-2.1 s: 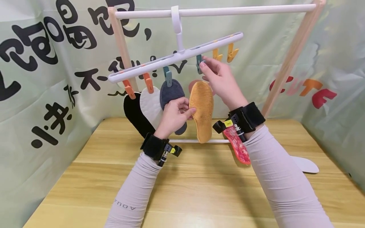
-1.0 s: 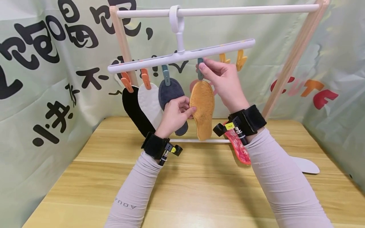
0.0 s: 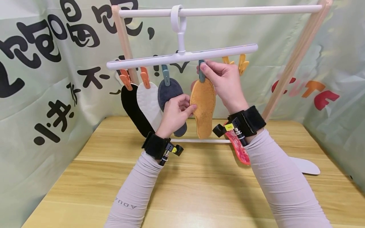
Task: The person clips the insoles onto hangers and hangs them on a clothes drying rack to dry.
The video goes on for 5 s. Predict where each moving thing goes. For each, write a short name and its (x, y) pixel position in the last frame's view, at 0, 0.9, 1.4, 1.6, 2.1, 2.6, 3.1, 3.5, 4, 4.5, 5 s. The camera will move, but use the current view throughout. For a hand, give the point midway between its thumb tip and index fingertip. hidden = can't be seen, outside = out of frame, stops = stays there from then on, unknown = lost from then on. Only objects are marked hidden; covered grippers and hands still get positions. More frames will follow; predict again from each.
orange insole: (203, 107) (202, 105) (201, 104) (201, 103) (200, 103) (199, 101) (199, 100) (200, 99) (200, 98) (201, 97) (202, 95)
left hand: (199, 105) (198, 103) (197, 103) (197, 103) (195, 105) (194, 106) (193, 106) (194, 109) (200, 112) (206, 114) (210, 117)
right hand: (203, 63) (202, 64) (201, 66) (202, 66) (205, 70) (210, 78) (214, 86) (215, 93) (215, 100) (215, 103) (222, 104)

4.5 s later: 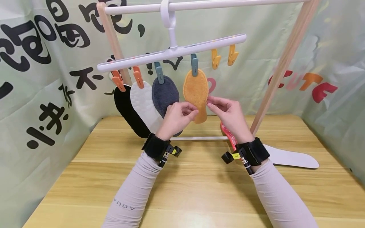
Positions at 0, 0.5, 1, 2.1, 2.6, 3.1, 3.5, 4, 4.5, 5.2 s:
left hand: (201, 112) (206, 114) (209, 119) (219, 126) (222, 127) (223, 130) (225, 133) (226, 135) (224, 137) (222, 135)
right hand: (211, 100) (217, 101) (220, 106) (231, 112) (232, 118) (234, 121) (234, 124) (234, 127) (235, 130) (234, 131)

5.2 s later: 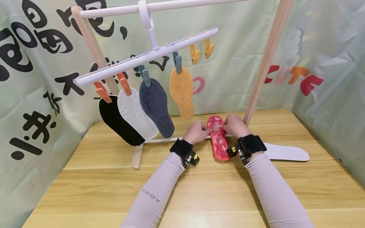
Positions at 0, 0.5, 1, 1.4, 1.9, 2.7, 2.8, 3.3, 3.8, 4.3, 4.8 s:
red patterned insole: (218, 138) (215, 137) (215, 135) (214, 134) (213, 132) (212, 129) (212, 128) (211, 125) (210, 123) (209, 119) (205, 112)
left hand: (213, 134) (212, 131) (212, 128) (211, 128) (211, 127) (210, 125) (209, 124) (208, 121) (208, 118) (208, 115) (203, 109)
right hand: (226, 129) (224, 127) (224, 122) (223, 122) (222, 121) (222, 119) (223, 118) (222, 116) (222, 114) (221, 110) (218, 92)

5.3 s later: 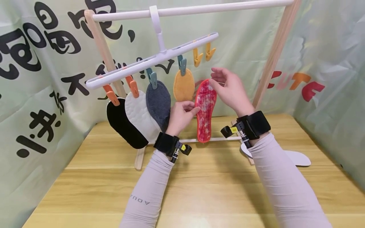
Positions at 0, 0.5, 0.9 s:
right hand: (214, 74) (203, 57) (199, 51)

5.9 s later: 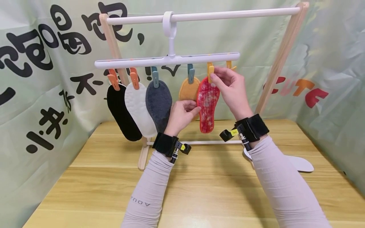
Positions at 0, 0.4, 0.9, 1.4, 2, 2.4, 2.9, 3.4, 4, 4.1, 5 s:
red patterned insole: (208, 103) (208, 103) (207, 103) (209, 102) (210, 100) (205, 96) stops
left hand: (203, 107) (202, 108) (201, 109) (203, 111) (209, 114) (213, 117) (220, 122) (228, 130) (235, 139) (236, 141) (244, 154)
right hand: (214, 71) (217, 76) (219, 82) (224, 88) (230, 93) (234, 100) (238, 112) (239, 118) (250, 130) (252, 131) (265, 143)

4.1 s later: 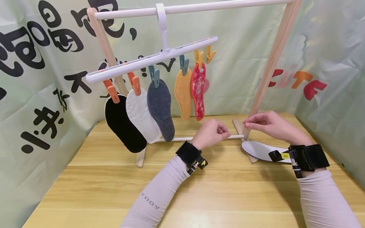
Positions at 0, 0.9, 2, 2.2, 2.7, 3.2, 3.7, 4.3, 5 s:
smooth white insole: (271, 153) (271, 153) (271, 153) (273, 148) (273, 145) (270, 146) (267, 145) (259, 140) (253, 138)
left hand: (233, 136) (241, 149) (245, 152) (245, 152) (246, 151) (246, 152) (245, 151) (243, 149) (242, 139)
right hand: (249, 126) (263, 138) (262, 141) (261, 142) (261, 140) (257, 138) (254, 133) (251, 126) (254, 121)

